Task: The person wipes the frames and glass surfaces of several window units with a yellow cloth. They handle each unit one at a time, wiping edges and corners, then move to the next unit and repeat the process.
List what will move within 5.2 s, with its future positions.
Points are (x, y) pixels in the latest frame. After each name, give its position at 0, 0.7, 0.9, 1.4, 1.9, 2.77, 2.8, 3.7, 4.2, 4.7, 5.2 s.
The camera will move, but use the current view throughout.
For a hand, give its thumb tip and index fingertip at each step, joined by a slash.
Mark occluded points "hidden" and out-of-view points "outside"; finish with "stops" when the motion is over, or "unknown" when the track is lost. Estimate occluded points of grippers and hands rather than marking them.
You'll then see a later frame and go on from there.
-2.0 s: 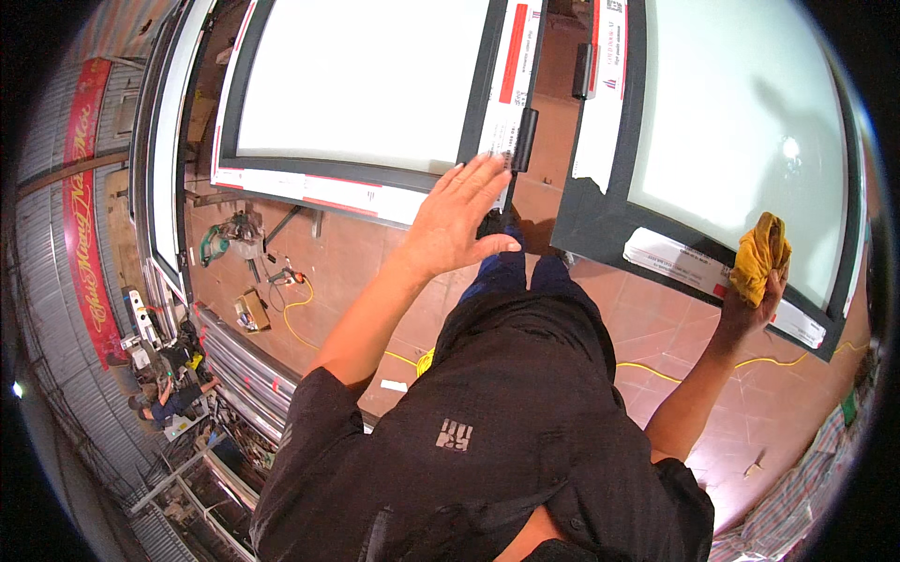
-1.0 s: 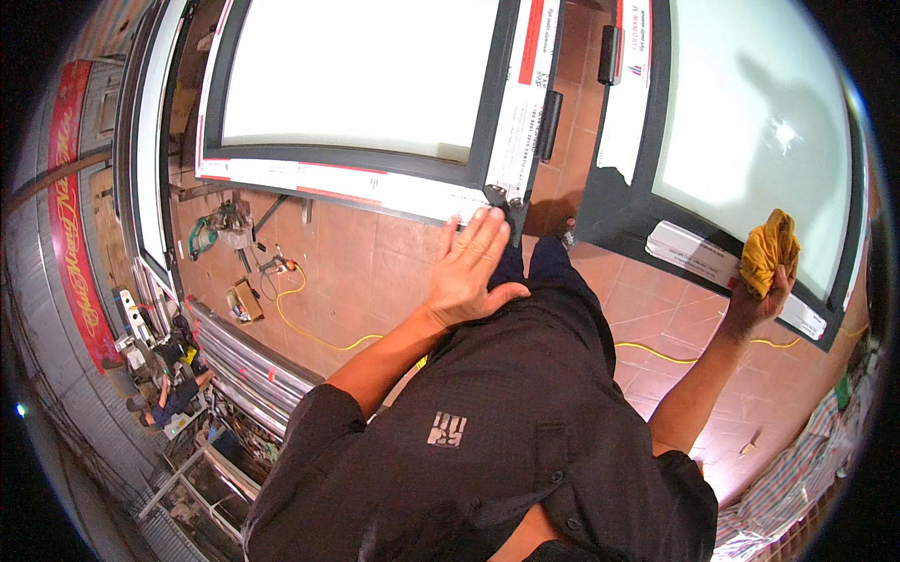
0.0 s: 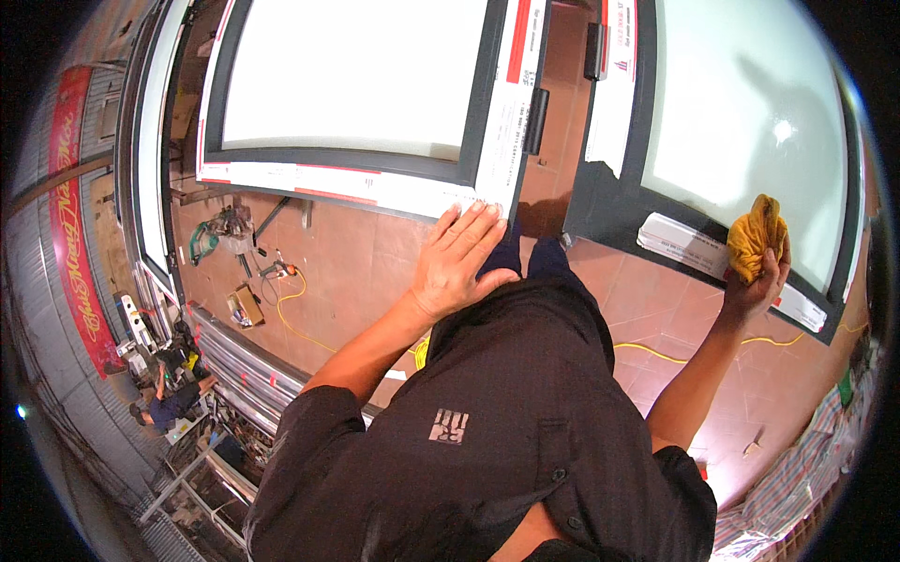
yellow cloth: (758, 237) (761, 244) (772, 255) (784, 269) (699, 195) (480, 211) (477, 213) (392, 156) (366, 149) (346, 151) (286, 151)
left hand: (510, 279)/(501, 223) (492, 233)/(512, 199) (498, 230)/(517, 210) (512, 244)/(535, 217) (504, 268)/(511, 197) (287, 181)/(286, 169) (287, 181)/(286, 169) (234, 158)/(234, 151) (234, 155)/(232, 149) (229, 155)/(226, 148) (217, 176)/(227, 174)
right hand: (770, 252)/(779, 227) (772, 256)/(782, 230) (782, 268)/(787, 236) (795, 287)/(795, 250) (721, 201)/(708, 162) (495, 178)/(529, 181) (491, 183)/(526, 185) (396, 170)/(384, 146) (368, 166)/(356, 145) (346, 161)/(341, 146) (284, 159)/(285, 148)

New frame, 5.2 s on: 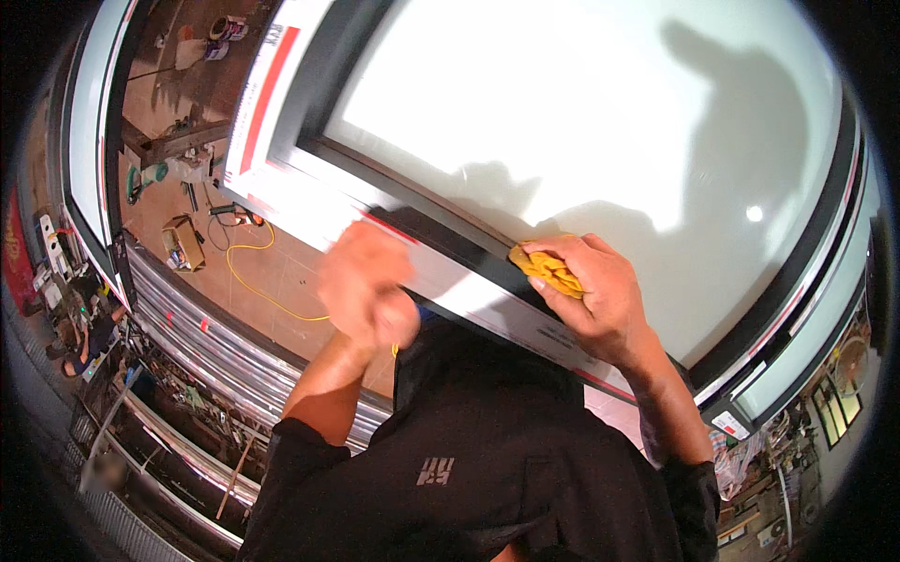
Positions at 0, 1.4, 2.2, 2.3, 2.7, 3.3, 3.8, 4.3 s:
yellow cloth: (547, 268) (566, 277) (558, 276) (621, 318) (674, 344) (330, 129) (327, 141) (317, 116)
left hand: (411, 305)/(397, 267) (283, 244)/(304, 207) (247, 208)/(262, 182) (237, 192)/(251, 169) (228, 158)/(233, 155) (297, 231)/(300, 194) (313, 219)/(305, 188) (317, 205)/(313, 182)
right hand: (543, 285)/(538, 251) (569, 301)/(557, 258) (553, 294)/(559, 262) (614, 335)/(627, 310) (670, 357)/(682, 348) (332, 150)/(351, 123) (334, 161)/(334, 124) (327, 139)/(339, 105)

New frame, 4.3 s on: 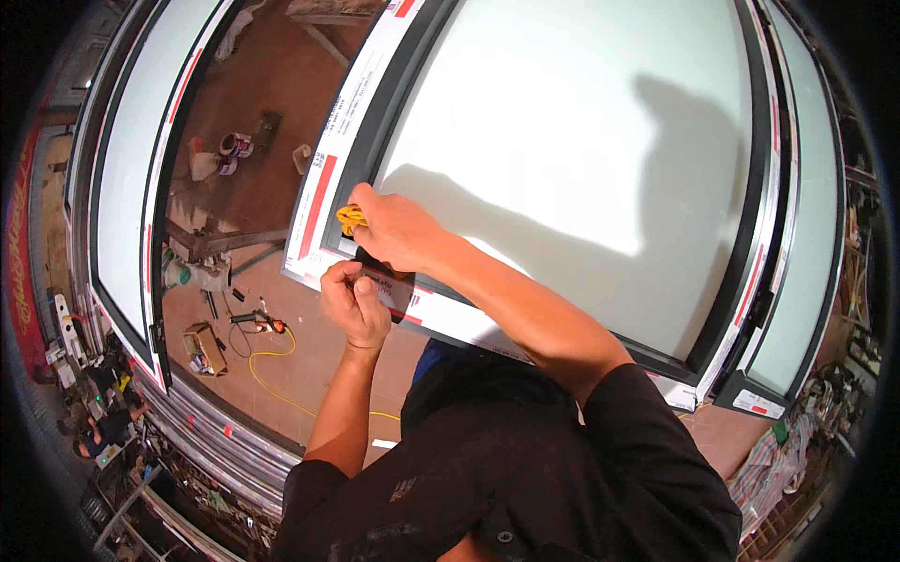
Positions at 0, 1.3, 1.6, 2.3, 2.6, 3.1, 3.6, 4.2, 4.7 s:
yellow cloth: (352, 218) (669, 336) (686, 358) (633, 332) (640, 347) (657, 368) (621, 359) (638, 391) (622, 374)
left hand: (361, 276)/(353, 264) (323, 240)/(318, 239) (433, 247)/(426, 234) (619, 310)/(622, 299) (621, 307)/(622, 296) (620, 352)/(643, 333) (624, 349)/(651, 344) (624, 324)/(637, 288) (640, 369)/(647, 339)
right hand: (360, 233)/(365, 210) (671, 345)/(673, 339) (707, 354)/(690, 319) (683, 353)/(673, 324) (700, 373)/(689, 341) (693, 383)/(705, 355) (683, 354)/(684, 341) (659, 394)/(653, 378) (656, 388)/(651, 366)

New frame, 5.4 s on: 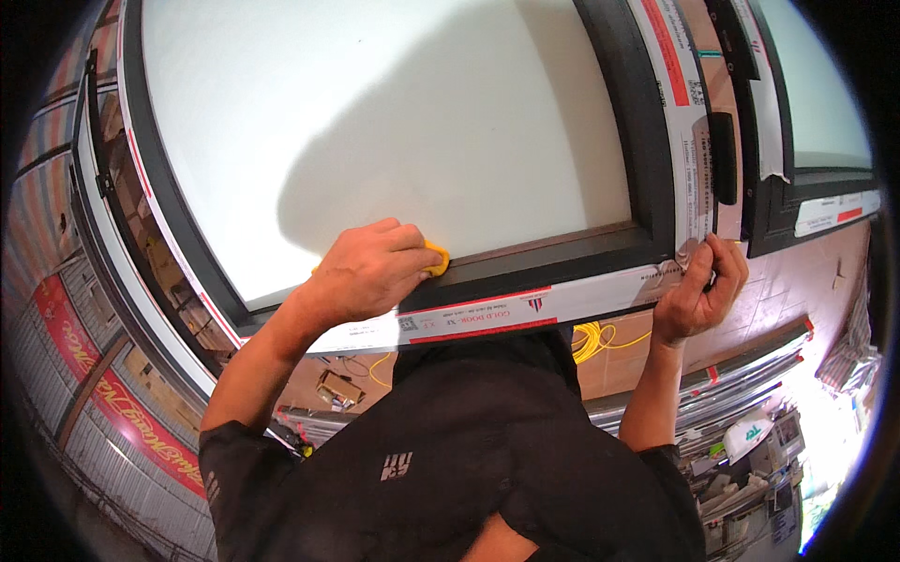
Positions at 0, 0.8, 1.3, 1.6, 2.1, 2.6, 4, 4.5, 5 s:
yellow cloth: (433, 259) (490, 236) (479, 225) (481, 224) (326, 277) outside hidden (623, 185) (392, 237)
left hand: (422, 281)/(435, 261) (550, 251)/(555, 237) (607, 233)/(611, 225) (615, 232)/(614, 226) (401, 264)/(398, 260) unknown
right hand: (706, 249)/(710, 235) (702, 262)/(714, 242) (700, 258)/(714, 239) (700, 258)/(714, 239) (700, 260)/(714, 242) (705, 251)/(716, 236) (696, 258)/(711, 249) (692, 250)/(708, 240) (721, 227)/(733, 212)

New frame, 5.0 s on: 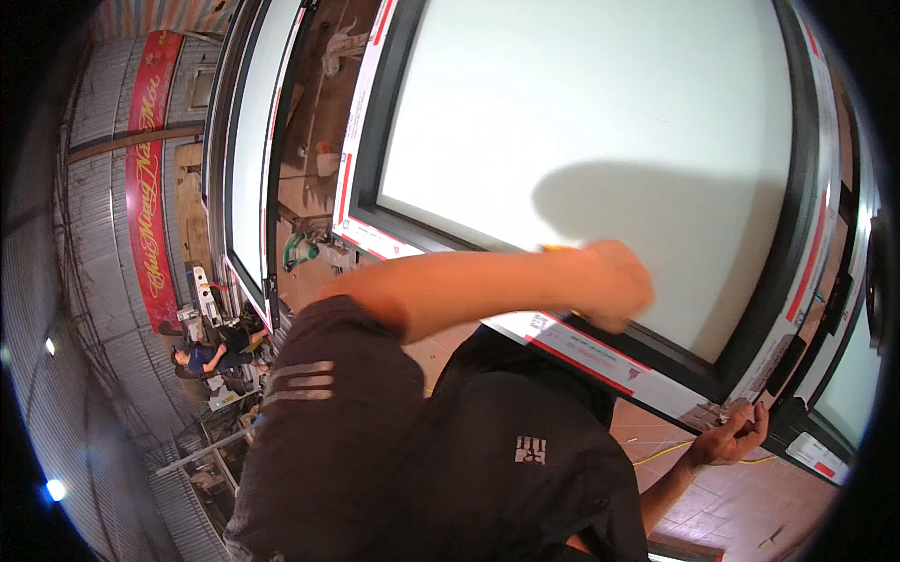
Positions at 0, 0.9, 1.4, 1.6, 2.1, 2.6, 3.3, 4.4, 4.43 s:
yellow cloth: (565, 253) (392, 193) outside outside (404, 205) (471, 203) (518, 430) (622, 479) (627, 478)
left hand: (609, 312)/(605, 304) (373, 216)/(387, 172) (388, 170)/(358, 135) (383, 164)/(363, 136) (358, 154)/(353, 135) (358, 145)/(359, 125) (367, 130)/(373, 116) (553, 285)/(538, 245) (552, 284)/(536, 244)
right hand: (749, 411)/(761, 408) (395, 179)/(419, 169) outside outside (405, 212)/(412, 210) (457, 204)/(478, 201) (535, 448)/(539, 432) (642, 491)/(646, 474) (645, 490)/(649, 473)

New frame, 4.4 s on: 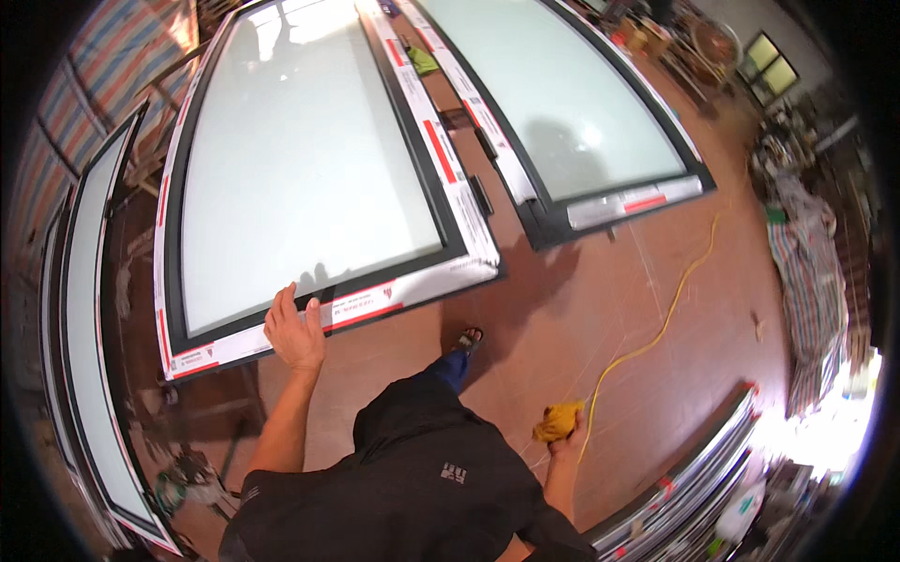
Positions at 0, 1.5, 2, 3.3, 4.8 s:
yellow cloth: (558, 420) (667, 291) (671, 265) (670, 177) (612, 226)
left hand: (313, 300)/(290, 284) (602, 244)/(596, 245) (602, 205)/(595, 207) (608, 267)/(595, 267) (591, 318)/(572, 310)
right hand: (581, 406)/(568, 398) (680, 280)/(668, 276) (686, 255)/(673, 251) (675, 160)/(662, 161) (615, 208)/(605, 202)

